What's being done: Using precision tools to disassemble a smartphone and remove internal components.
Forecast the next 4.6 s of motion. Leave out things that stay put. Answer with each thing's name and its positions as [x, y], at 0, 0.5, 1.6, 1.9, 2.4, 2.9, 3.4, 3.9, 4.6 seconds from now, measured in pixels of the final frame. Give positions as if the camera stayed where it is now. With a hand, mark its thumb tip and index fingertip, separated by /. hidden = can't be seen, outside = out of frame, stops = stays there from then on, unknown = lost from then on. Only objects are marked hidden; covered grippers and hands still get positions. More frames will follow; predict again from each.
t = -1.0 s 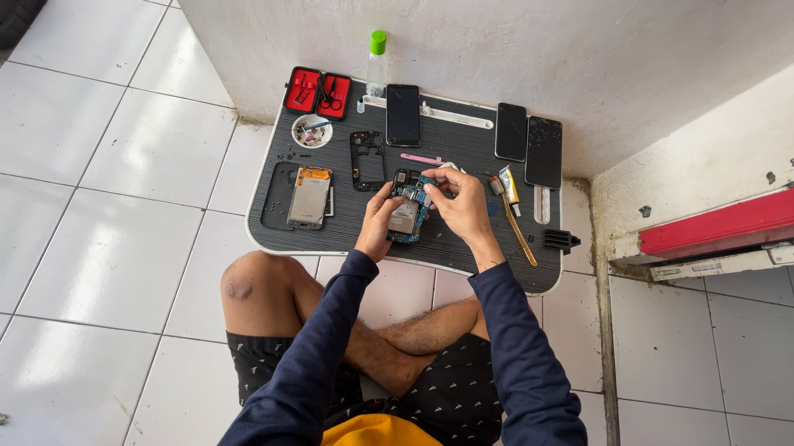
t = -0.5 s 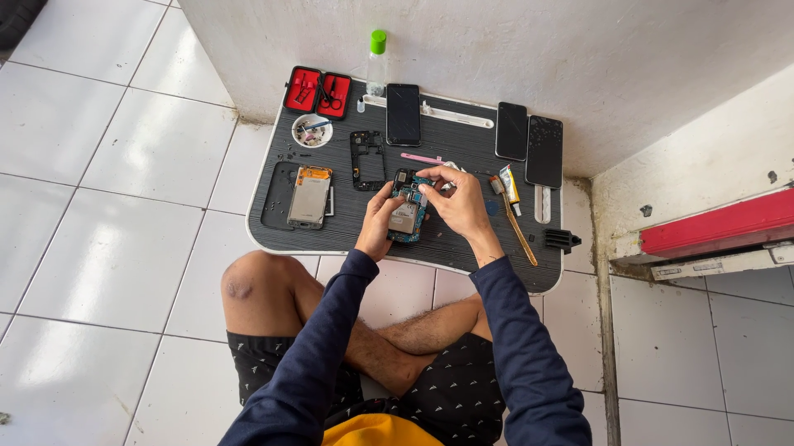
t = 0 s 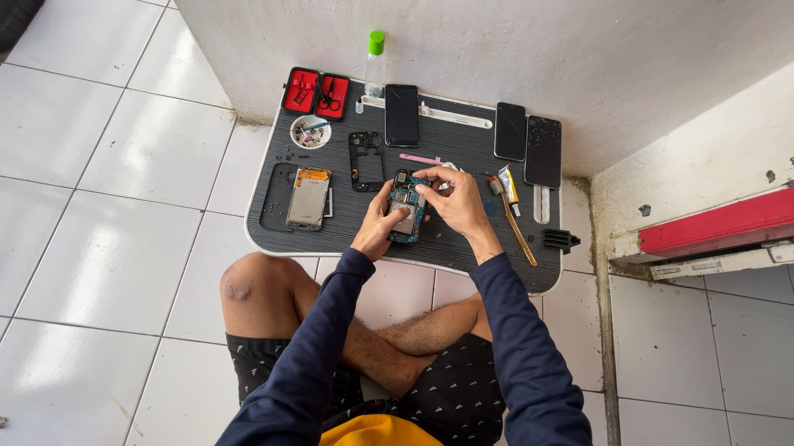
left hand: [415, 209]/[409, 179] [411, 207]/[398, 178] [394, 190]/[392, 181] [395, 191]/[391, 181] [409, 197]/[408, 176] [407, 196]/[407, 178] [406, 196]/[405, 177] [384, 188]/[397, 178] [385, 185]/[399, 180]
right hand: [416, 188]/[415, 173] [412, 190]/[411, 175] [419, 194]/[416, 182] [417, 196]/[414, 183] [415, 193]/[415, 181] [416, 206]/[417, 185] stops

